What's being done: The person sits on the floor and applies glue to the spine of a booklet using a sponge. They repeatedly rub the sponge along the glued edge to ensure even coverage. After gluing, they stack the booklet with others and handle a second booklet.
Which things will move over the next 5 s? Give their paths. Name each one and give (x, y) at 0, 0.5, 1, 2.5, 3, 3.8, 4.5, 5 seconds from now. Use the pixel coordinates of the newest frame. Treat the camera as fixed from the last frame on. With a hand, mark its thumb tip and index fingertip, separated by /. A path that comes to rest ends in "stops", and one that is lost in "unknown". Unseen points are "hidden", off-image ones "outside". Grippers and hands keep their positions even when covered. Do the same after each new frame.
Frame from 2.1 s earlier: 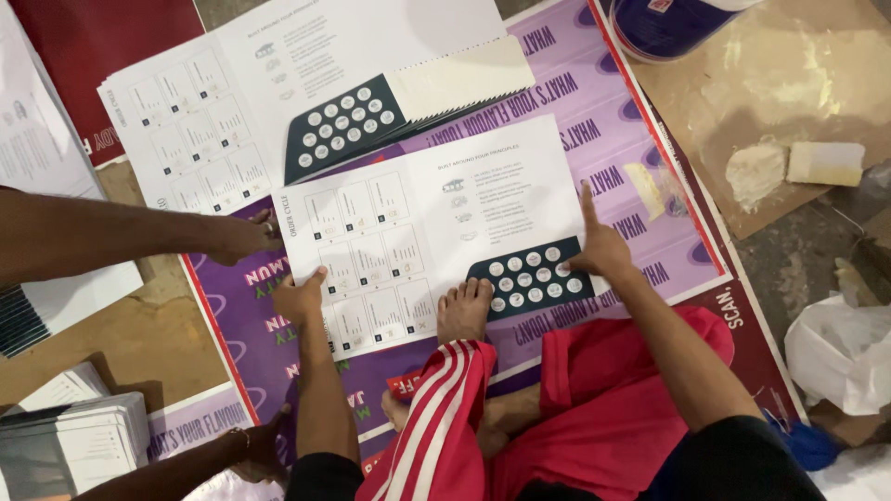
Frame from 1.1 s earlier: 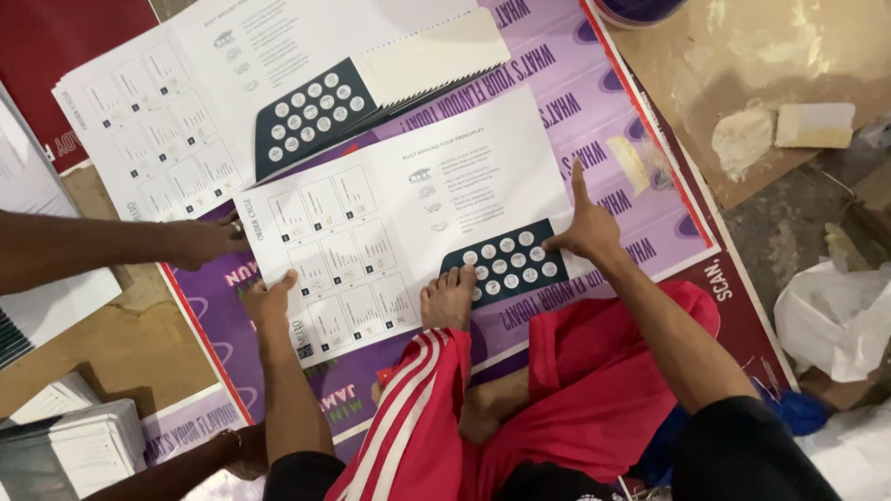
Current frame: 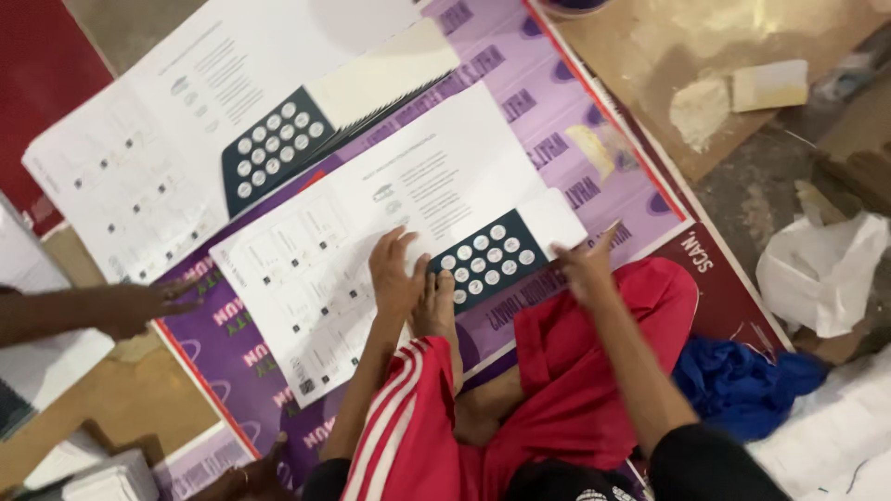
stack of white printed folder sheets with dark green panel: (394, 241) (403, 251) (408, 245) (426, 242) (427, 241) (425, 236) (425, 231) (429, 226)
left hand: (424, 258)/(412, 238) (446, 254)/(438, 239) (446, 252)/(437, 237) (451, 165)/(438, 122) (449, 165)/(452, 125) (442, 166)/(452, 135) (431, 146)/(416, 119) (436, 146)/(425, 120)
right hand: (554, 250)/(617, 221) (542, 262)/(622, 239) (544, 262)/(619, 240) (534, 273)/(600, 270) (540, 271)/(608, 267) (545, 262)/(616, 248) (541, 262)/(614, 245) (548, 257)/(628, 241)

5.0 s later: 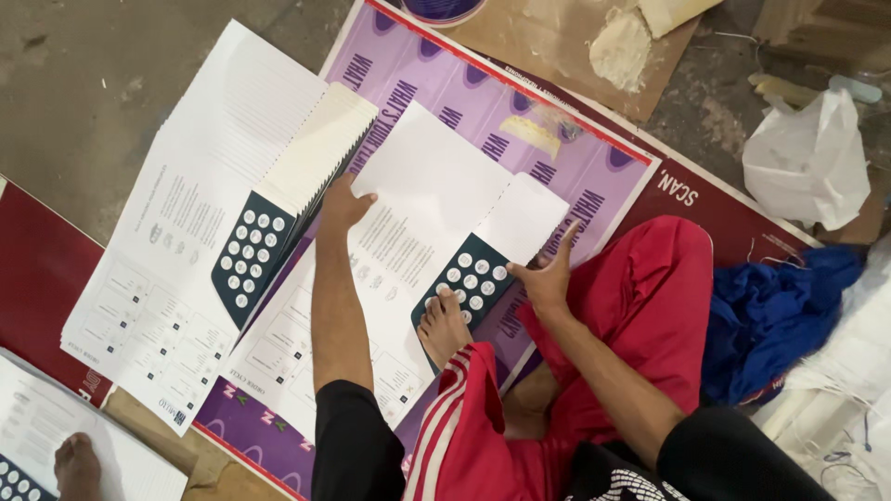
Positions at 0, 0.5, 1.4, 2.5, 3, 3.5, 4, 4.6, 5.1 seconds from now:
stack of white printed folder sheets with dark green panel: (390, 278) (388, 280) (398, 278) (381, 301) (382, 293) (391, 297) (392, 302) (390, 298) (391, 309)
left hand: (374, 195)/(355, 174) (365, 199)/(343, 176) (376, 194)/(356, 166) (394, 328)/(371, 316) (394, 334)/(374, 321) (396, 337)/(376, 326) (399, 338)/(378, 327) (394, 338)/(375, 327) (530, 242)/(523, 206)
right hand: (508, 265)/(579, 220) (504, 257)/(572, 208) (482, 290)/(546, 251) (500, 273)/(564, 225) (507, 274)/(566, 225) (519, 254)/(583, 202) (532, 220)/(532, 124) (537, 220)/(515, 144) (551, 209)/(558, 138)

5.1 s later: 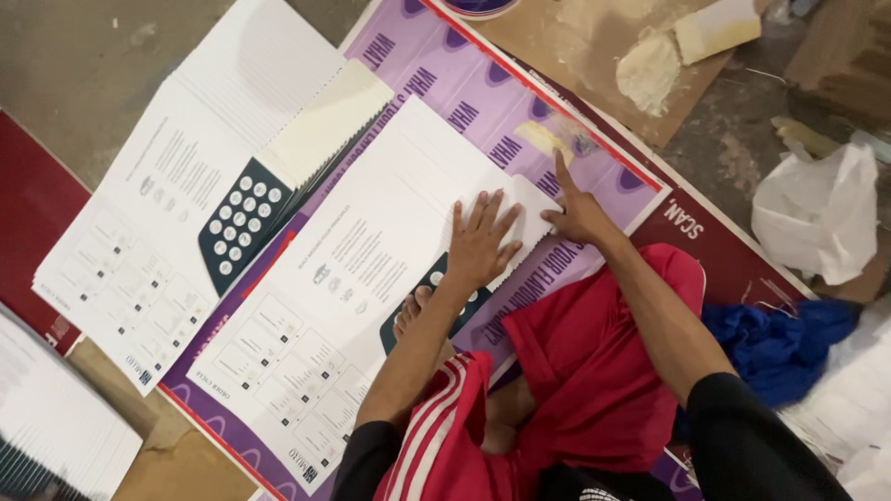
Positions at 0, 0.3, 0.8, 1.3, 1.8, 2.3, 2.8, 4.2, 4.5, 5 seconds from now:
stack of white printed folder sheets with dark green panel: (365, 289) (367, 282) (364, 276) (362, 275) (363, 272) (367, 272) (363, 272) (355, 272) stops
left hand: (517, 244)/(515, 207) (519, 238)/(518, 200) (515, 208)/(520, 179) (519, 190)/(523, 186) (517, 192)/(513, 189) (524, 190)/(528, 180) (519, 194)/(518, 187) (522, 239)/(516, 197) (522, 241)/(517, 199) (503, 267)/(492, 221)
right hand: (542, 214)/(561, 144) (544, 213)/(546, 155) (552, 205)/(570, 142) (546, 201)/(578, 140) (559, 181)/(608, 131) (559, 186)/(601, 136) (539, 211)/(582, 143) (536, 209)/(541, 148) (534, 211)/(522, 161) (541, 202)/(560, 143)

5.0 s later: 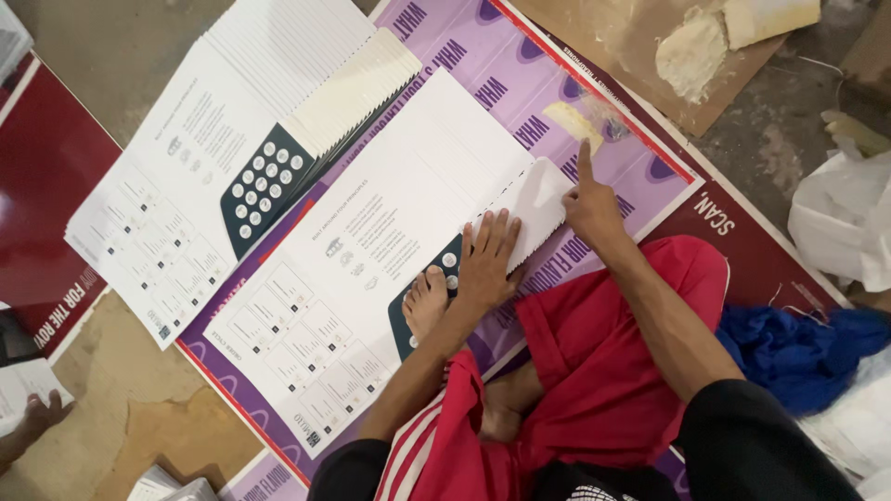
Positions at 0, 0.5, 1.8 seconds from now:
left hand: (525, 265)/(517, 218) (522, 264)/(512, 218) (506, 287)/(494, 236)
right hand: (567, 200)/(592, 139) (554, 203)/(552, 139) (551, 209)/(550, 149)

